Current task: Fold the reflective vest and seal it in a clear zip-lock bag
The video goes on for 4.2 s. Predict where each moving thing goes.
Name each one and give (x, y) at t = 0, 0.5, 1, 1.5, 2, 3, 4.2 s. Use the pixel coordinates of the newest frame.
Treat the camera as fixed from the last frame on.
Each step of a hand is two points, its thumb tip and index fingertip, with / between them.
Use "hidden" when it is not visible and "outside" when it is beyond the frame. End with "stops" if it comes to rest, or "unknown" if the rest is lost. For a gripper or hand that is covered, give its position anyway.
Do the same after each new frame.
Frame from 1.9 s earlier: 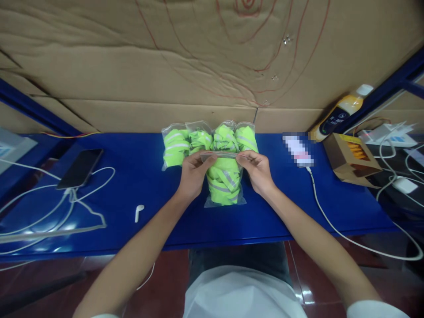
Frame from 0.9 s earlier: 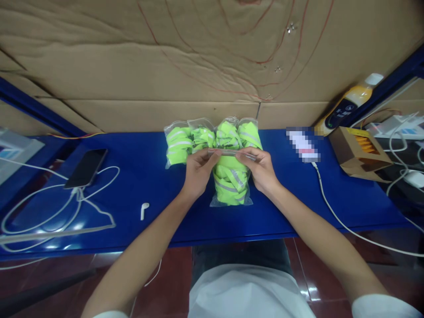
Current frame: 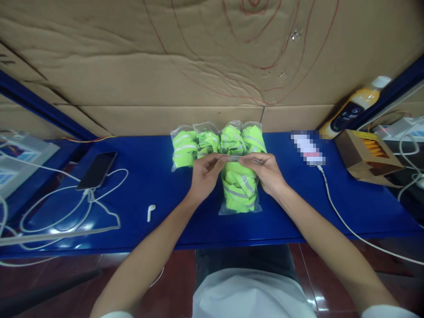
zip-lock bag with neon vest: (240, 185) (240, 191) (241, 192) (231, 167) (283, 130) hidden (279, 143)
zip-lock bag with neon vest: (254, 139) (254, 139) (254, 139) (254, 139) (254, 139) (261, 125) (225, 164)
left hand: (228, 158)/(232, 160) (234, 164)/(234, 167) (236, 167)/(234, 170) (215, 149)/(214, 151) (212, 151)/(198, 135) (219, 154)/(213, 140) (229, 160)/(229, 150)
right hand: (237, 162)/(241, 159) (235, 167)/(239, 165) (233, 169)/(236, 166) (230, 183)/(234, 160) (275, 133)/(290, 135) (258, 139)/(270, 125) (240, 164)/(239, 145)

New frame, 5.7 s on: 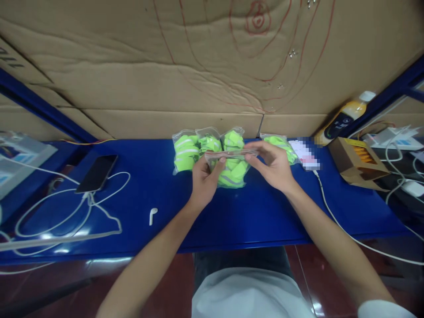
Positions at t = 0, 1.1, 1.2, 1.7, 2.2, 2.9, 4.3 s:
left hand: (225, 159)/(227, 155) (215, 151)/(221, 152) (214, 151)/(219, 152) (217, 153)/(220, 152) (221, 155)/(221, 155) (223, 156)/(223, 155) (220, 155)/(223, 154)
right hand: (245, 157)/(246, 146) (251, 154)/(253, 154) (251, 155)/(254, 154) (248, 155)/(250, 154) (245, 157)/(247, 155) (241, 158)/(243, 159) (228, 157)/(228, 158)

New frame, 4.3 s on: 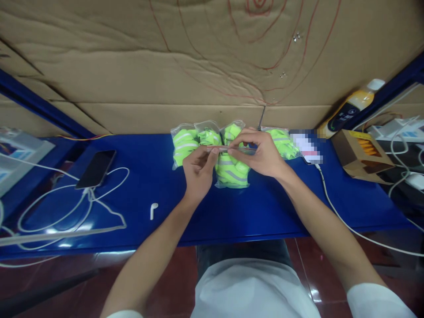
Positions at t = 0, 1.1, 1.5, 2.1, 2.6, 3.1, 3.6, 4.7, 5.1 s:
zip-lock bag with neon vest: (233, 167) (234, 168) (233, 170) (232, 171) (234, 154) (274, 122) (265, 133) stops
zip-lock bag with neon vest: (232, 133) (232, 133) (232, 133) (232, 133) (232, 133) (232, 133) (232, 133) (237, 166) (236, 167)
left hand: (219, 149)/(223, 148) (219, 149)/(220, 147) (219, 149)/(219, 150) (218, 149)/(219, 150) (225, 151)/(221, 142) (231, 158)/(227, 147) (231, 163)/(229, 148) (234, 158)/(233, 150) (232, 157)/(236, 149)
right hand: (228, 151)/(228, 152) (222, 145)/(226, 151) (223, 146)/(226, 151) (227, 148)/(227, 153) (240, 147)/(248, 127) (271, 124)/(275, 135) (236, 133)/(246, 130) (242, 157)/(243, 147) (242, 155)/(241, 148)

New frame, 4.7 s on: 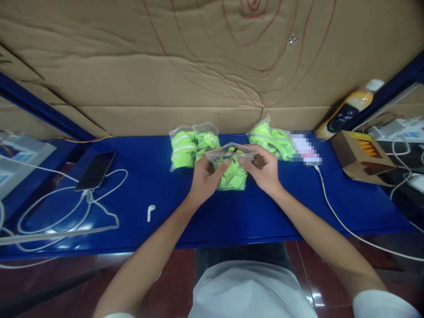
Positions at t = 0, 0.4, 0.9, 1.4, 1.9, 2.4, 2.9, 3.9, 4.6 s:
left hand: (230, 160)/(229, 152) (228, 160)/(232, 151) (221, 154)/(229, 153) (215, 150)/(222, 150) (214, 150)/(215, 154) (216, 151)/(217, 151) (216, 152)/(218, 152) (217, 153)/(220, 153) (220, 155)/(222, 152)
right hand: (238, 159)/(239, 149) (238, 158)/(237, 150) (241, 154)/(240, 153) (242, 155)/(245, 152) (246, 151)/(249, 151) (244, 153)/(245, 154) (240, 154)/(240, 154) (234, 154)/(236, 158) (229, 154)/(232, 158)

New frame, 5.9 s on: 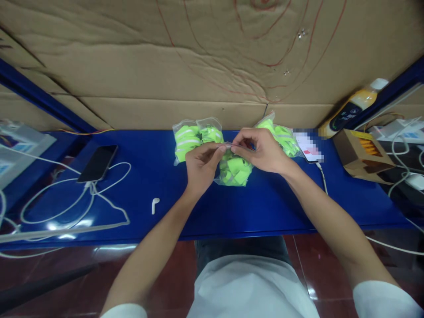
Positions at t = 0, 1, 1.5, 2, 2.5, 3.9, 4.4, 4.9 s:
zip-lock bag with neon vest: (235, 167) (234, 168) (233, 156) (222, 139) (247, 134) (245, 128) stops
zip-lock bag with neon vest: (211, 132) (211, 132) (211, 132) (211, 132) (211, 132) (230, 153) (235, 160) (236, 161)
left hand: (227, 147)/(227, 146) (224, 145)/(226, 146) (245, 166)/(233, 140) (219, 145)/(215, 131) (227, 159)/(221, 135) (233, 154)/(228, 138) (241, 165)/(240, 145) (237, 155)/(237, 148)
right hand: (231, 149)/(235, 152) (228, 146)/(231, 151) (232, 133)/(233, 139) (223, 166)/(233, 128) (237, 137)/(253, 131) (237, 159)/(240, 136) (231, 168)/(229, 160) (237, 166)/(236, 152)

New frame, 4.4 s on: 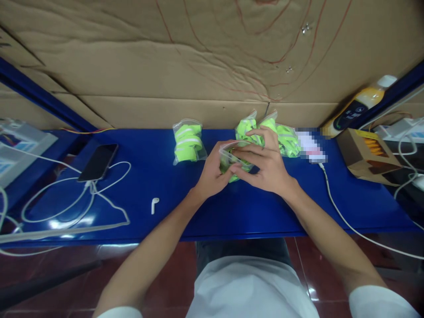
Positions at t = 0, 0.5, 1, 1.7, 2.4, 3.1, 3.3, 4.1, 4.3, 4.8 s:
zip-lock bag with neon vest: (235, 161) (236, 162) (229, 161) (230, 166) (232, 164) (232, 166) (231, 166) (229, 171) (232, 170) (233, 173)
left hand: (241, 165)/(241, 144) (237, 155)/(237, 147) (221, 144)/(224, 146) (217, 142)/(221, 148) (215, 142)/(216, 148) (221, 144)/(219, 148) (221, 143)/(220, 147) (225, 146)/(224, 150) (227, 148)/(227, 149) (229, 149)/(228, 150)
right hand: (231, 168)/(229, 160) (237, 166)/(237, 152) (248, 146)/(248, 147) (250, 145)/(251, 150) (253, 145)/(256, 147) (250, 148)/(252, 148) (251, 146)/(253, 147) (243, 150)/(244, 151) stops

